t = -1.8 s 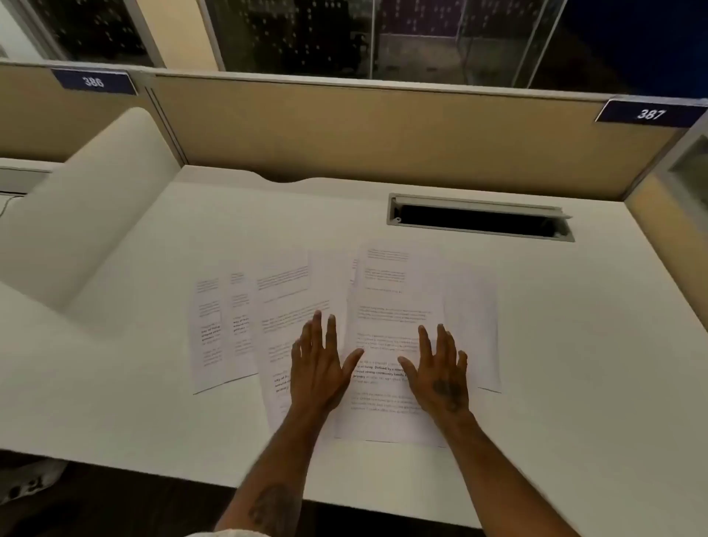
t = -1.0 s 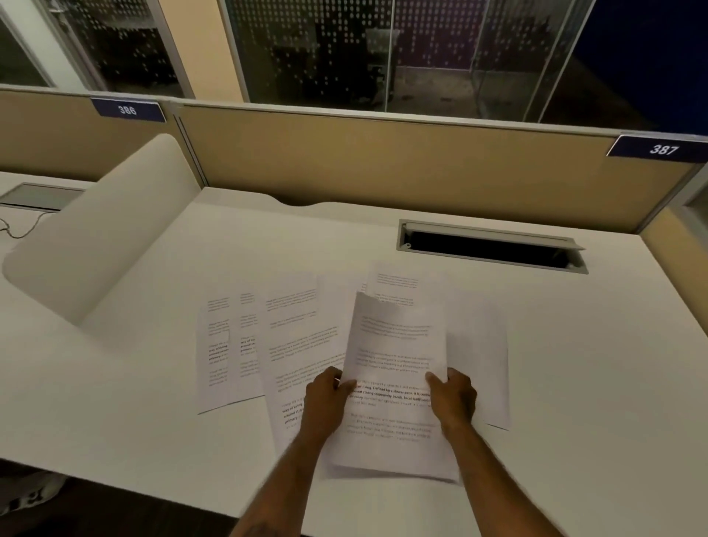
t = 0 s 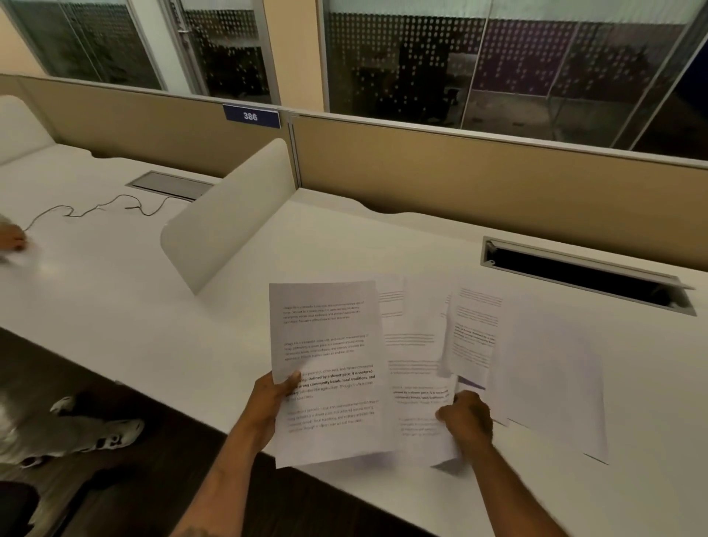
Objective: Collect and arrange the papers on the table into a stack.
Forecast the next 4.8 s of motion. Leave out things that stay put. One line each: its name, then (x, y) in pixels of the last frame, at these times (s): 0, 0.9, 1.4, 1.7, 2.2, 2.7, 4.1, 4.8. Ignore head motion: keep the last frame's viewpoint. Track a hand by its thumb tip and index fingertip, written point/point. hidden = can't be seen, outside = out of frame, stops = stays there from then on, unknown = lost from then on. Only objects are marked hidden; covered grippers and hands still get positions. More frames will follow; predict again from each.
stack of printed papers: (330, 371) (358, 358) (396, 347) (394, 347) (394, 331) (393, 334) (370, 306) (369, 303)
printed paper sheet: (418, 387) (376, 344) (396, 342) (395, 341) (395, 326) (394, 329) (371, 300) hidden
printed paper sheet: (548, 376) (548, 376) (548, 376) (541, 375) (553, 385) (531, 414) (503, 294) (375, 312)
left hand: (301, 375)/(305, 371) (312, 345)/(326, 346) (367, 352)/(367, 345) (364, 352)/(363, 346) (366, 336)/(366, 330) (365, 340)/(365, 334) (344, 307)/(344, 305) (327, 285)/(342, 296)
right hand: (438, 413)/(447, 407) (412, 358)/(413, 355) (559, 413)/(589, 428) (574, 438)/(584, 443) (539, 419)/(534, 402) (553, 435)/(586, 444) (528, 294)/(532, 286) (398, 306)/(406, 296)

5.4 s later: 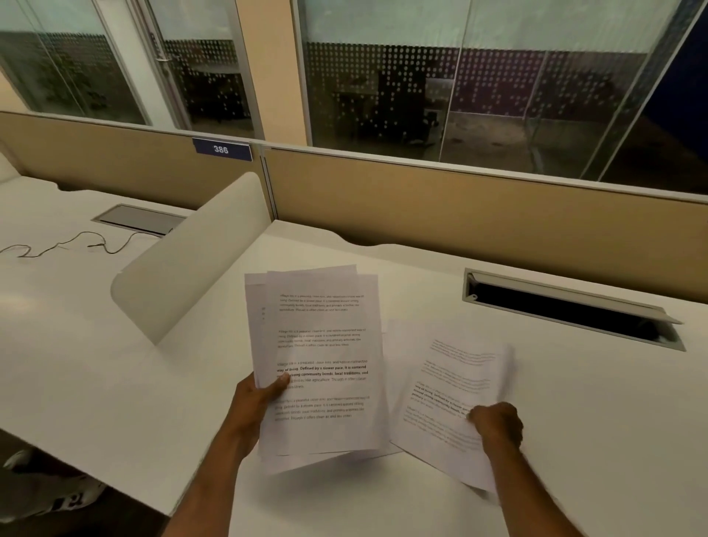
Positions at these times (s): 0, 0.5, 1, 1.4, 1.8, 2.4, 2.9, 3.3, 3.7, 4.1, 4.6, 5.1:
stack of printed papers: (319, 365) (314, 357) (316, 361) (278, 359) (266, 357) (272, 362) (263, 363) (239, 365) (244, 364) (249, 358) (286, 356) (242, 358)
printed paper sheet: (451, 404) (443, 319) (305, 359) (268, 353) (248, 354) (260, 358) (250, 355) (222, 356) (221, 358) (217, 357) hidden hidden
printed paper sheet: hidden hidden (425, 386) (425, 386) (445, 358) (456, 405) (446, 406) (377, 383) (372, 390) (407, 322) (302, 355) (253, 352)
left hand: (291, 379)/(290, 369) (290, 370)/(289, 359) (275, 355)/(289, 358) (247, 372)/(249, 364) (234, 370)/(236, 363) (242, 373)/(245, 364) (230, 376)/(234, 367) (206, 379)/(210, 371) (209, 379)/(213, 371) (215, 370)/(219, 362) (235, 356)/(246, 358) (208, 371)/(209, 363)
right hand: (470, 418)/(491, 422) (467, 330)/(465, 330) (348, 351)/(363, 344) (443, 416)/(476, 422) (481, 375)/(492, 373) (407, 408)/(423, 422) (467, 414)/(482, 411) (397, 395)/(422, 396) (396, 408)/(412, 405) (424, 341)/(433, 331) (326, 369)/(333, 353) (355, 363)/(379, 365)

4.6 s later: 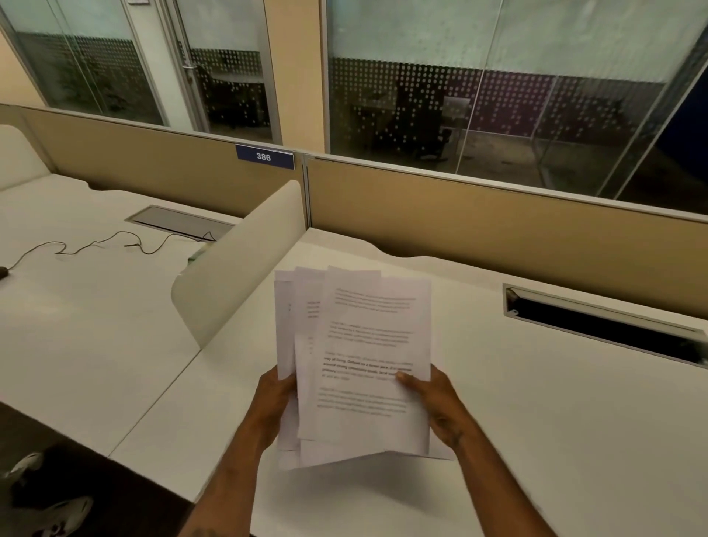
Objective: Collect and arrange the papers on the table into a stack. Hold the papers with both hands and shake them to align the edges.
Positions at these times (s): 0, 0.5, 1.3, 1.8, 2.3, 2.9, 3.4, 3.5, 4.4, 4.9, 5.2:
stack of printed papers: (354, 364) (307, 364) (260, 365) (290, 357) (439, 360) (530, 401) (568, 407) (566, 406) (558, 361) (570, 399) (553, 423)
printed paper sheet: (373, 363) (317, 359) (271, 357) (298, 351) hidden hidden hidden hidden hidden hidden hidden
printed paper sheet: (403, 398) (403, 398) (349, 379) (390, 337) (527, 340) outside hidden hidden hidden hidden hidden
left hand: (308, 362)/(312, 364) (276, 376)/(274, 368) (229, 381)/(229, 372) (258, 370)/(256, 362) (388, 363)/(384, 353) (497, 391)/(487, 380) (541, 399)/(533, 380) (545, 397)/(538, 379) (525, 377)/(510, 352) (502, 364)/(497, 363) (498, 410)/(488, 398)
right hand: (396, 379)/(398, 363) (414, 374)/(435, 377) (398, 392)/(414, 390) (444, 364)/(447, 360) (506, 371)/(502, 363) (566, 427)/(562, 404) (605, 408)/(601, 388) (598, 400)/(600, 384) (638, 413)/(633, 390) (657, 417)/(634, 402) (615, 441)/(603, 428)

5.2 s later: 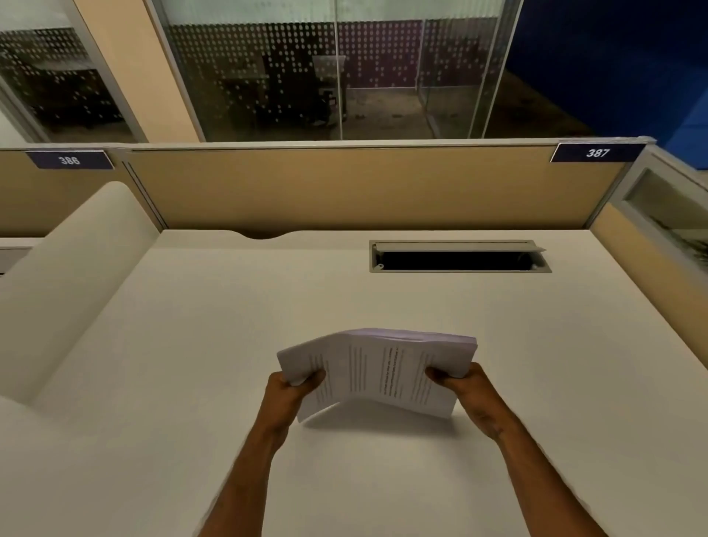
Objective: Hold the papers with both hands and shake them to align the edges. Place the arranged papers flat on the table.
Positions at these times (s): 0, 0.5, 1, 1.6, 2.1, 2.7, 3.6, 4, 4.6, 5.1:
stack of printed papers: (378, 371) (373, 322) (393, 306) (378, 351) (364, 322) (363, 313) (370, 367) (366, 308) (383, 295) (365, 344)
left hand: (324, 376)/(323, 366) (317, 341)/(315, 330) (313, 348)/(289, 321) (350, 356)/(351, 341) (340, 342)/(337, 330) (289, 337)/(291, 312) (314, 374)/(316, 365) (314, 333)/(313, 323) (316, 334)/(274, 291) (315, 360)/(322, 350)
right hand: (426, 371)/(423, 360) (442, 368)/(454, 340) (423, 319)/(422, 302) (405, 352)/(401, 342) (414, 354)/(415, 333) (435, 316)/(428, 305) (424, 367)/(421, 363) (430, 346)/(461, 314) (416, 310)/(411, 299) (393, 361)/(388, 355)

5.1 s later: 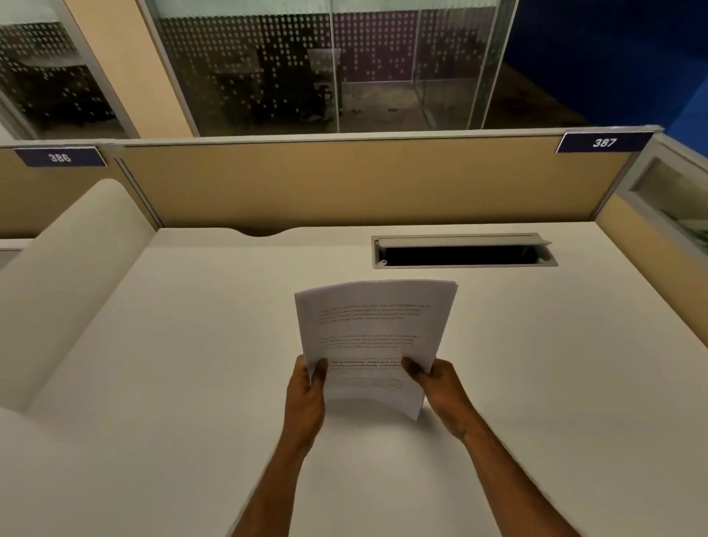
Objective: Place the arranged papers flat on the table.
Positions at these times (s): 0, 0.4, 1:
stack of printed papers: (373, 343) (354, 290) (327, 265)
left hand: (322, 360)/(328, 350) (312, 326)/(316, 329) (295, 280)/(291, 283)
right hand: (402, 360)/(397, 354) (385, 321)/(384, 317) (361, 271)/(365, 270)

